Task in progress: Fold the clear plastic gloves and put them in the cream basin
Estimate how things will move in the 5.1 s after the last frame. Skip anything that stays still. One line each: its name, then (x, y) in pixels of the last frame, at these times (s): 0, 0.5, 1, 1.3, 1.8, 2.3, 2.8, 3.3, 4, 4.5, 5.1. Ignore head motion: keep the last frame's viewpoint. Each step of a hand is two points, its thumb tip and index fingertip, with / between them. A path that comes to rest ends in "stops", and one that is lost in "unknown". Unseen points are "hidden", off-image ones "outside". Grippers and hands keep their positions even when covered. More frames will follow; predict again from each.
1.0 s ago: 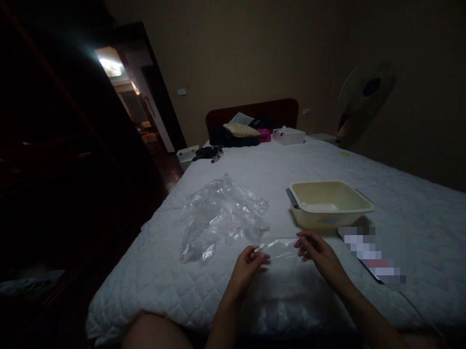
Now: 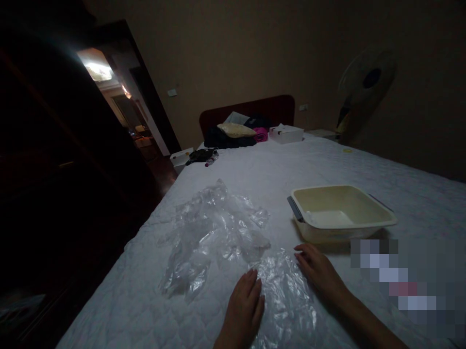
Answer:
clear plastic glove: (284, 296) (285, 304) (292, 301) (284, 297) (291, 304) (287, 302) (287, 300) (289, 301) (289, 300) (287, 294) (287, 294)
left hand: (259, 298)/(263, 280) (262, 299)/(262, 276) (264, 304)/(263, 276) (263, 303)/(263, 276) (264, 332)/(273, 320) (264, 346)/(273, 335) (267, 334)/(273, 329) (268, 341)/(277, 334) (268, 340)/(274, 337) (269, 325)/(270, 327) (273, 335)/(278, 331)
right hand: (297, 256)/(293, 253) (296, 281)/(293, 276) (325, 270)/(319, 259) (306, 288)/(299, 273) (311, 274)/(308, 263) (291, 346)/(278, 336) outside/(278, 342) outside/(280, 345) (290, 340)/(286, 341) (284, 320)/(283, 307) (286, 316)/(280, 316)

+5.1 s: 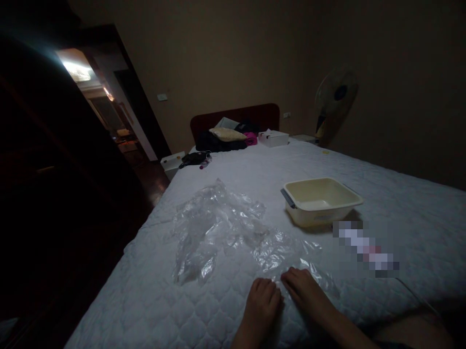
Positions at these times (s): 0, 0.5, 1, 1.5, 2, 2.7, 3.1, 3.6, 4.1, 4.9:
clear plastic glove: (286, 265) (288, 262) (288, 261) (291, 260) stops
left hand: (278, 295)/(282, 292) (273, 291)/(281, 286) (279, 295)/(284, 287) (273, 293)/(281, 284) (276, 294)/(284, 286) (278, 294)/(283, 286) (277, 295)/(283, 287) (278, 295)/(283, 286) (279, 296)/(283, 287) (289, 301)/(294, 292)
right hand: (287, 281)/(282, 283) (299, 266)/(293, 264) (292, 257)/(288, 251) (301, 285)/(290, 278) (302, 296)/(288, 289) (300, 298)/(290, 291) (295, 287)/(291, 289) (292, 273)/(294, 271) (292, 268)/(289, 268) (313, 272)/(306, 268)

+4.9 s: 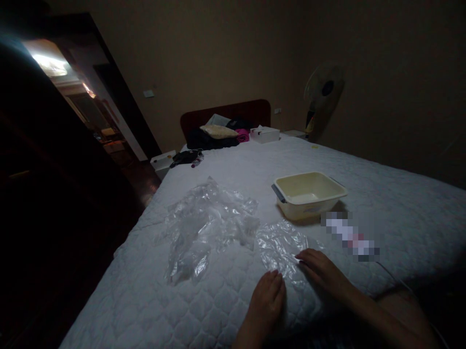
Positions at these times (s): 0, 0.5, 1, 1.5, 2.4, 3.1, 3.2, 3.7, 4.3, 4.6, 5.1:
left hand: (280, 292)/(284, 284) (285, 292)/(289, 283) (284, 292)/(288, 281) (284, 291)/(288, 284) (284, 291)/(288, 283) (284, 291)/(288, 286) (286, 293)/(290, 287) (293, 293)/(296, 283) stops
right hand: (302, 264)/(296, 260) (307, 281)/(295, 276) (304, 288)/(294, 280) (301, 277)/(293, 275) (291, 259)/(293, 261) (299, 258)/(292, 256) (308, 259)/(301, 256) (320, 275)/(305, 269) (310, 272)/(304, 263) (303, 265)/(308, 267) (303, 271)/(293, 265)

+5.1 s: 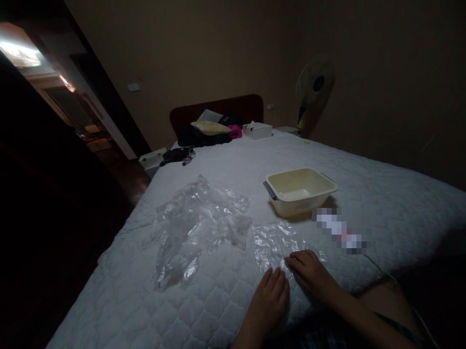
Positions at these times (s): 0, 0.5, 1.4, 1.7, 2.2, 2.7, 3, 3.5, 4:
left hand: (285, 294)/(288, 283) (285, 293)/(287, 278) (285, 293)/(287, 280) (286, 292)/(287, 279) (286, 293)/(288, 279) (285, 291)/(288, 278) (257, 273)/(260, 260) (255, 239)/(257, 245) (253, 243)/(254, 239)
right hand: (294, 268)/(285, 262) (293, 271)/(283, 268) (313, 249)/(318, 254) (306, 242)/(311, 251) (296, 241)/(293, 249) (297, 245)/(294, 244) (304, 237)/(300, 237) (291, 231)/(291, 234) (294, 236)/(291, 234)

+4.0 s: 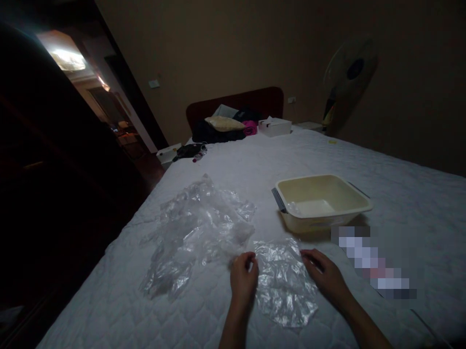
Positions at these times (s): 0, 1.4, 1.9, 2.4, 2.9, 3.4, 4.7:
clear plastic glove: (282, 280) (285, 285) (286, 286) (287, 288) (283, 289) (282, 290) (289, 291)
left hand: (253, 260)/(255, 255) (255, 264)/(257, 261) (253, 267)/(258, 266) (252, 268)/(258, 267) (253, 268)/(259, 266) (259, 291)/(265, 277) (257, 285)/(257, 283)
right hand: (305, 260)/(301, 256) (308, 262)/(305, 260) (309, 260)/(304, 256) (319, 258)/(314, 252) (289, 303)/(282, 272) (295, 296)/(286, 268) (305, 270)/(306, 256)

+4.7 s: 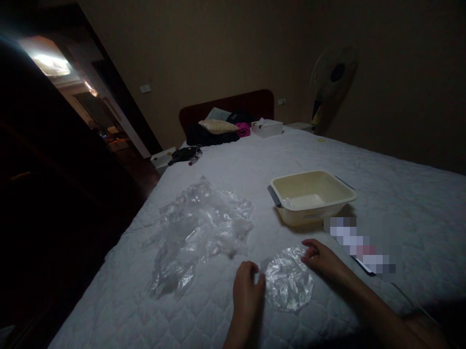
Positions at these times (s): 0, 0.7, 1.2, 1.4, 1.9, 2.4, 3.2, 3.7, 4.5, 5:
left hand: (259, 276)/(258, 274) (259, 269)/(251, 255) (262, 268)/(256, 261) (261, 274)/(257, 260) (260, 274)/(257, 262) (263, 270)/(258, 261) (260, 271)/(261, 271) (260, 274)/(264, 275) (258, 281)/(263, 275) (269, 309)/(273, 287)
right hand: (301, 258)/(302, 246) (299, 255)/(305, 255) (300, 254)/(304, 251) (301, 253)/(303, 248) (302, 254)/(310, 267) (301, 259)/(306, 261) (304, 263)/(304, 263) (311, 267)/(303, 260) (284, 315)/(273, 280) (285, 306)/(274, 275)

